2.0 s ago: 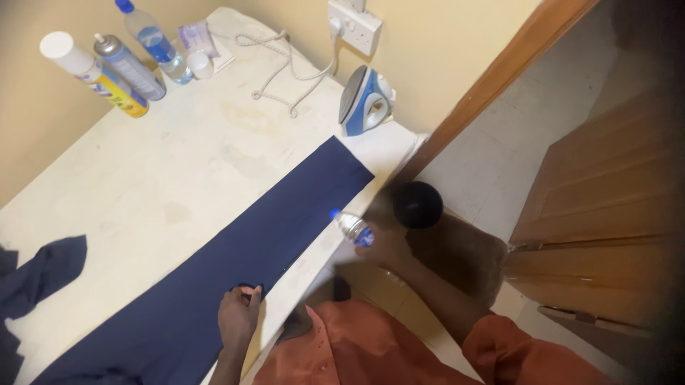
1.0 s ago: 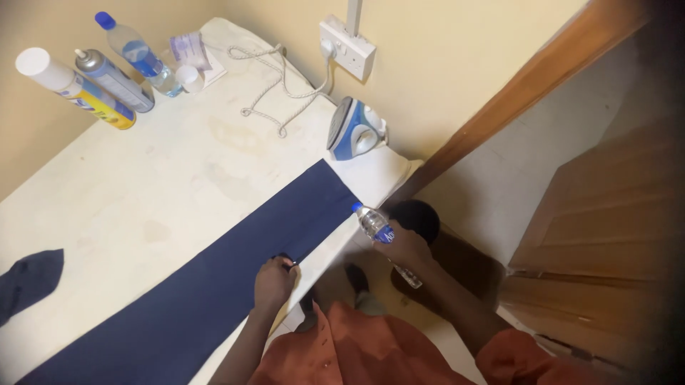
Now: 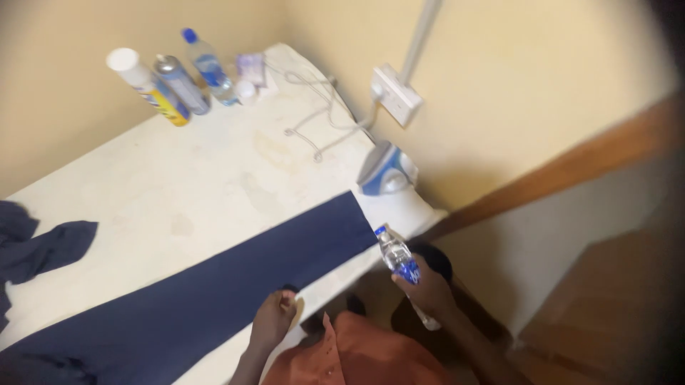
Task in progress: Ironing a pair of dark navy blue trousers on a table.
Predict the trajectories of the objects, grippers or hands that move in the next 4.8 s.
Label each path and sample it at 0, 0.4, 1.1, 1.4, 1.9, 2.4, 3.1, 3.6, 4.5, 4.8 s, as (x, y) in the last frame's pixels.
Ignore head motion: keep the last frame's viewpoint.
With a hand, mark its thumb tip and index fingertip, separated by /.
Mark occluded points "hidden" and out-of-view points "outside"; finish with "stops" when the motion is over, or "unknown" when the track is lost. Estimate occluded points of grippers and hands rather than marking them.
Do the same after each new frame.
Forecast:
clear water bottle with blue cap: (406, 271) (306, 162) (285, 125) stops
blue and white clothes iron: (385, 170) (385, 170) (385, 170) (415, 157) hidden hidden outside outside outside outside
navy blue drawstring trousers: (169, 315) (169, 315) (169, 315) (169, 315) (169, 315) (169, 315) (108, 354) (114, 357) (134, 350) (112, 362)
left hand: (294, 304)/(291, 296) (299, 336)/(294, 332) (388, 227)/(384, 239) (401, 224)/(399, 230) (307, 326)/(307, 323) outside outside outside outside outside
right hand: (394, 278)/(407, 259) (289, 175)/(307, 153) (396, 221)/(392, 221) (451, 183)/(454, 171) unknown

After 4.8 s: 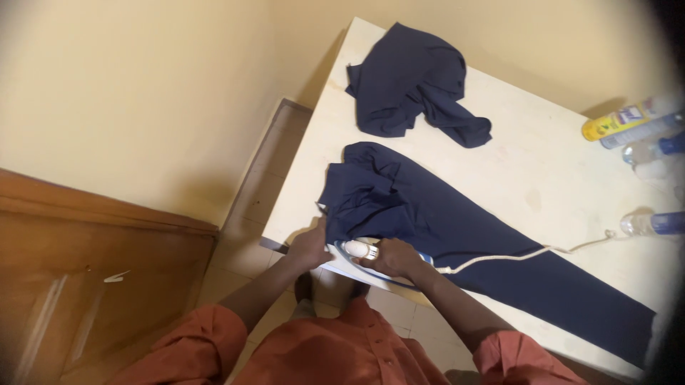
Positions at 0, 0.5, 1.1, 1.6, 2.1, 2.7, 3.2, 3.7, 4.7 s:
blue and white clothes iron: (380, 261) (384, 265) (396, 282) (389, 258) (376, 254) (379, 254) (394, 264) (430, 281) (403, 257)
left hand: (330, 257)/(321, 223) (316, 242)/(315, 224) (340, 247)/(340, 235) (335, 245)/(336, 227) (331, 232)/(321, 217) (321, 222)/(312, 222) (349, 238)/(344, 234) (347, 235)/(333, 225) (349, 222)/(351, 218)
right hand: (355, 264)/(382, 265) (361, 266)/(387, 270) (375, 280)/(392, 274) (366, 258)/(387, 251) (357, 254)/(377, 247) (359, 255)/(383, 251) (373, 263)/(396, 259) (406, 277)/(428, 283) (383, 256)/(406, 258)

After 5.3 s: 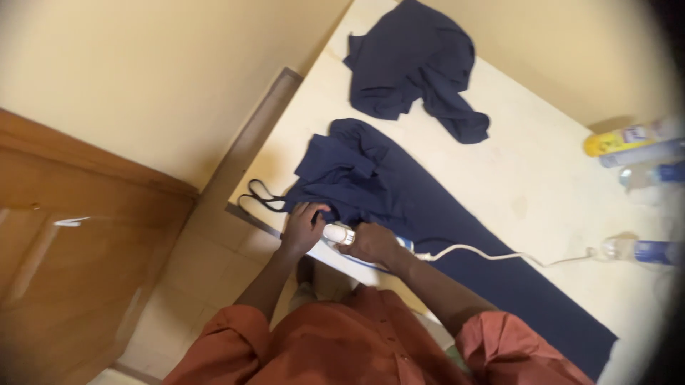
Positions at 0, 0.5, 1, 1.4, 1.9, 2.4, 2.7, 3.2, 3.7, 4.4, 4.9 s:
blue and white clothes iron: (360, 245) (390, 288) (407, 273) (440, 309) (381, 260) (359, 240) (351, 237) stops
navy blue drawstring trousers: (430, 221) (422, 233) (425, 229) (421, 237) (427, 227) (428, 221) (431, 222) (431, 219) (429, 214) (427, 207) (425, 214)
left hand: (323, 217)/(325, 208) (335, 222)/(315, 209) (347, 219)/(333, 203) (322, 226)/(317, 225) (343, 206)/(315, 191) (308, 202)/(311, 193) (312, 201)/(311, 193) (303, 201)/(288, 178) (299, 203)/(290, 192) (293, 205)/(291, 198) (293, 202)/(284, 199)
right hand: (338, 253)/(360, 247) (370, 282)/(393, 285) (389, 272)/(408, 274) (420, 307)/(436, 299) (361, 261)/(379, 258) (337, 237)/(358, 236) (329, 234)/(355, 236) (325, 233)/(348, 233) (320, 234)/(345, 229) stops

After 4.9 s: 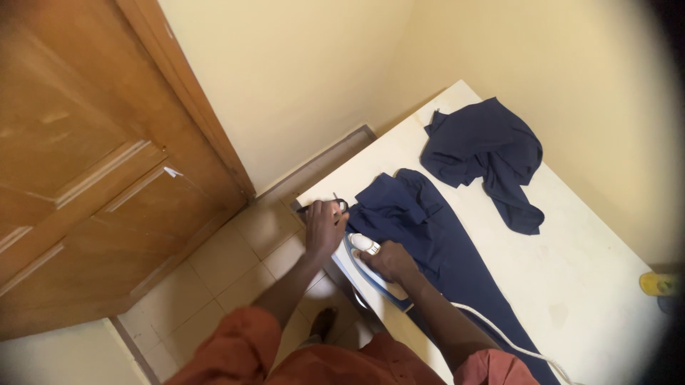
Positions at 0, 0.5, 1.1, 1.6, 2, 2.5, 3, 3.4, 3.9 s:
blue and white clothes iron: (380, 266) (392, 275) (412, 309) (437, 346) (462, 361) (447, 325) (454, 368) (478, 374) (476, 380)
navy blue drawstring trousers: (458, 274) (456, 275) (454, 283) (454, 290) (456, 296) stops
left hand: (346, 216)/(340, 211) (354, 239)/(357, 227) (374, 238)/(363, 215) (370, 234)/(355, 213) (352, 263)/(346, 252) (427, 261)/(410, 230) (425, 264)/(408, 233) (439, 310)/(441, 290) (450, 316)/(443, 285)
right hand: (357, 252)/(381, 263) (372, 264)/(394, 278) (391, 294)/(412, 302) (418, 331)/(436, 350) (443, 338)/(460, 360) (426, 316)/(444, 329) (436, 359)/(452, 375) (460, 362)/(474, 374) (458, 376)/(468, 373)

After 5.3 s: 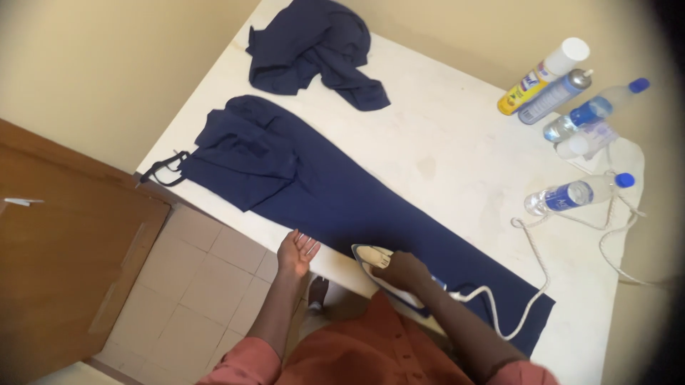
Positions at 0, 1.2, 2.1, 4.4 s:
blue and white clothes iron: (394, 276) (356, 263) (421, 311) (544, 336)
left hand: (295, 229)/(301, 230) (256, 207)/(247, 207) (233, 186)/(229, 194) (452, 284)/(447, 289)
right hand: (371, 268)/(390, 270) (338, 262)/(361, 267) (404, 312)/(424, 313) (551, 378)/(552, 365)

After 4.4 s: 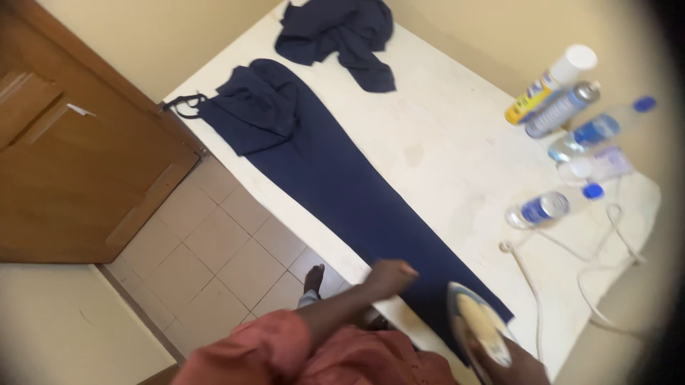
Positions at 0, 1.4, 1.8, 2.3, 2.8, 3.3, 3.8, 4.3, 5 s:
blue and white clothes iron: (482, 334) (357, 251) (369, 290) (391, 269) (429, 336) (425, 334) outside outside (457, 364)
left hand: (415, 273)/(410, 277) (309, 183)/(303, 154) (276, 189)/(278, 188) (296, 189)/(300, 194) (334, 230)/(339, 234) (368, 268)/(361, 260) (456, 339)/(470, 309) (474, 369)/(492, 339) (432, 325)/(470, 298)
right hand: (473, 371)/(483, 364) (342, 238)/(360, 260) (351, 281)/(380, 289) (373, 256)/(395, 275) (406, 323)/(424, 316) (408, 321)/(426, 326) outside outside (465, 336)/(457, 358)

